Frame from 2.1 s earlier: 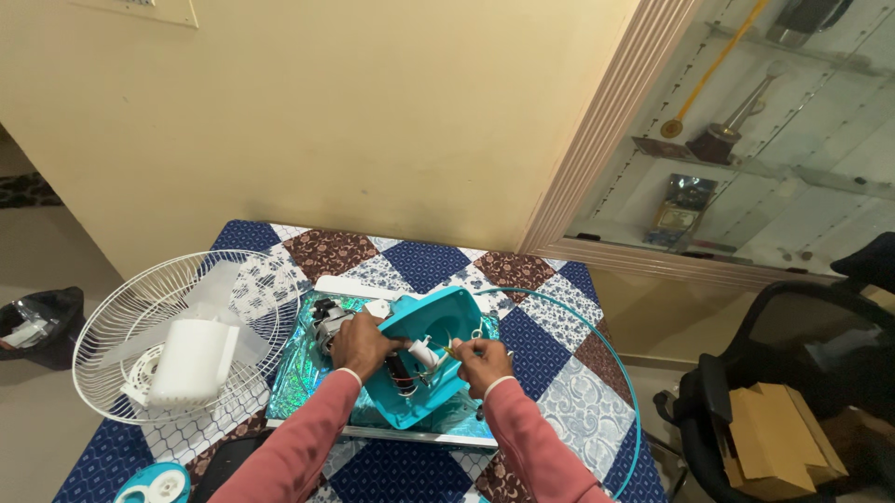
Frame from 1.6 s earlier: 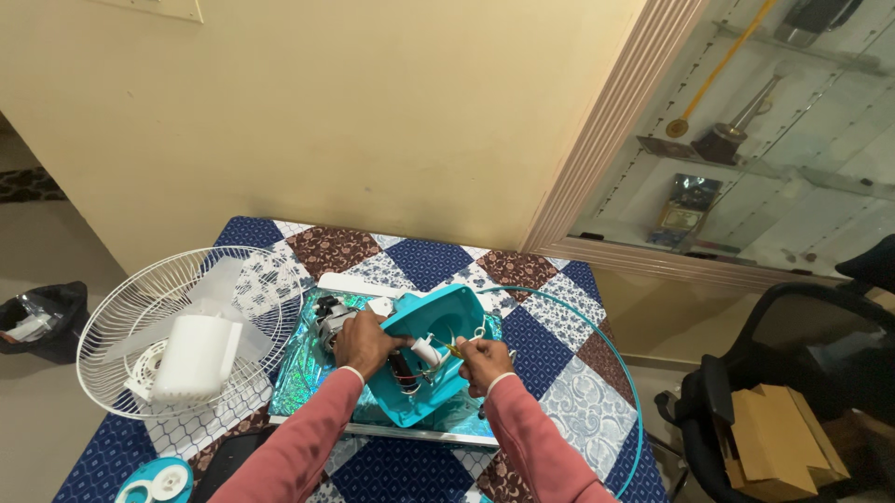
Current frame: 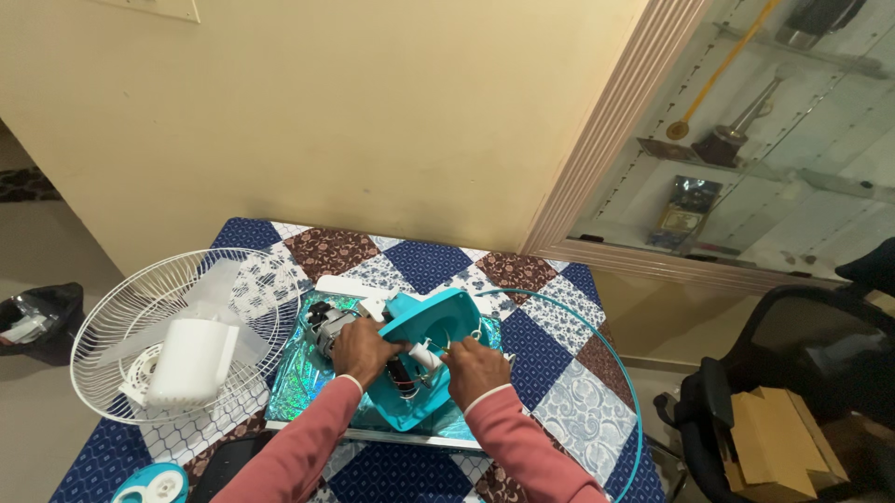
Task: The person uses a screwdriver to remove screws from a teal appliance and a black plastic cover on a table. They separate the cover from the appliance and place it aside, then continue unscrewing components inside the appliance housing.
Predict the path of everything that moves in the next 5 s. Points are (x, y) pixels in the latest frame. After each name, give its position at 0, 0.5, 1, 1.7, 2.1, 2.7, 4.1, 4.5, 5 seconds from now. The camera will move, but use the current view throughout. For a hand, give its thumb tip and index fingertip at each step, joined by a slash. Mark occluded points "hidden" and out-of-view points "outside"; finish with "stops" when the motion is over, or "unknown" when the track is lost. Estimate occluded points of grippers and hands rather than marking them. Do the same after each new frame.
right hand: (445, 357)/(458, 361) (444, 360)/(453, 356) (462, 357)/(448, 347) (446, 356)/(455, 356) (450, 355)/(449, 346) (447, 347)/(452, 350) (456, 363)/(445, 354) (452, 365)/(454, 354) (424, 341)/(435, 341)

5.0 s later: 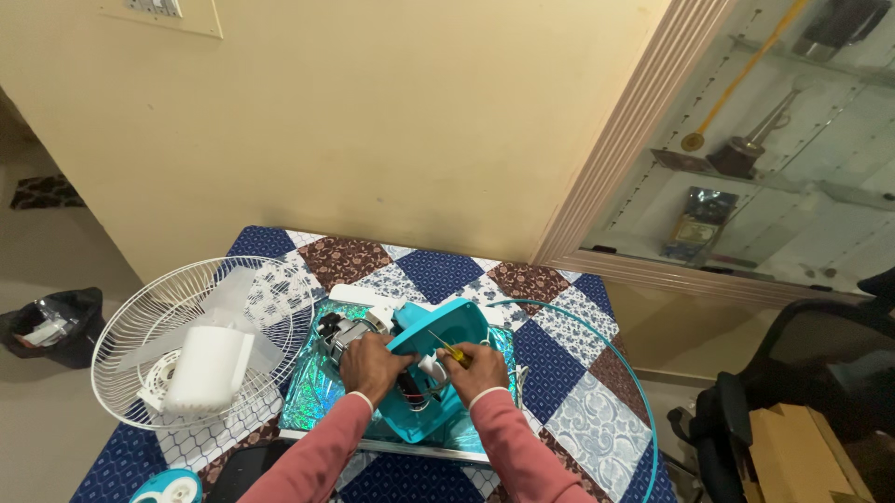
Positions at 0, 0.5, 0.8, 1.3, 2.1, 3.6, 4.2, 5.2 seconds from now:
yellow-handled screwdriver: (456, 354) (438, 357) (442, 355) (444, 355) (452, 360) (465, 394) (459, 389) (445, 400)
teal table fan base with motor: (429, 367) (426, 369) (428, 370) (428, 371) (430, 371) (437, 390) (446, 391) (450, 387)
left hand: (416, 356)/(404, 351) (413, 357)/(403, 347) (416, 358)/(402, 350) (416, 359)/(404, 352) (418, 361)/(405, 355) (420, 381)/(404, 349) (433, 413)/(434, 396) (434, 419)/(438, 407)
right hand: (439, 354)/(450, 354) (438, 362)/(438, 352) (435, 359)/(439, 350) (439, 358)/(445, 352) (438, 359)/(449, 359) (453, 399)/(460, 393) (453, 394)/(452, 400) (437, 409)/(435, 405)

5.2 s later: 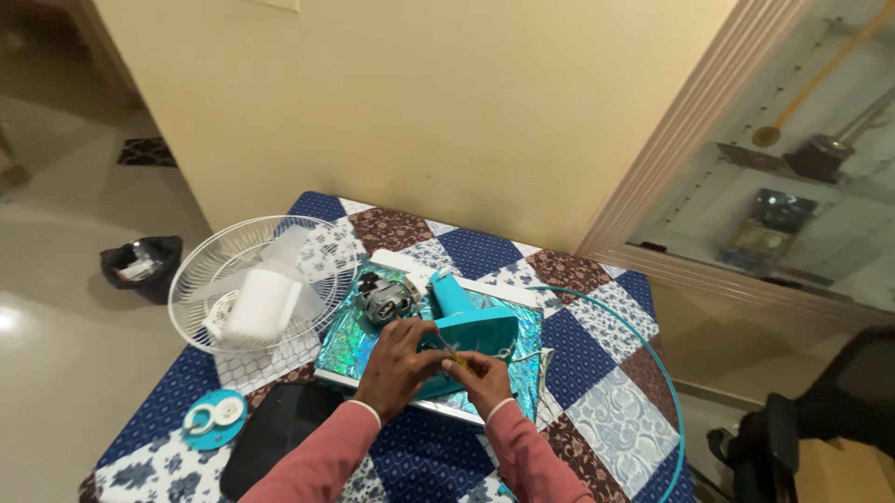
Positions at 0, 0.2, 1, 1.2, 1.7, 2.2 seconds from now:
yellow-handled screwdriver: (456, 358) (445, 364) (324, 379) (279, 382) (216, 392) (256, 415)
left hand: (440, 366)/(445, 355) (427, 374)/(431, 366) (284, 409)/(282, 405) (228, 412)/(231, 404) (144, 410)/(147, 405) (182, 442)/(183, 441)
right hand: (448, 364)/(447, 362) (438, 372)/(437, 371) (317, 393)/(321, 392) (270, 394)/(274, 394) (203, 401)/(211, 403) (242, 423)/(250, 421)

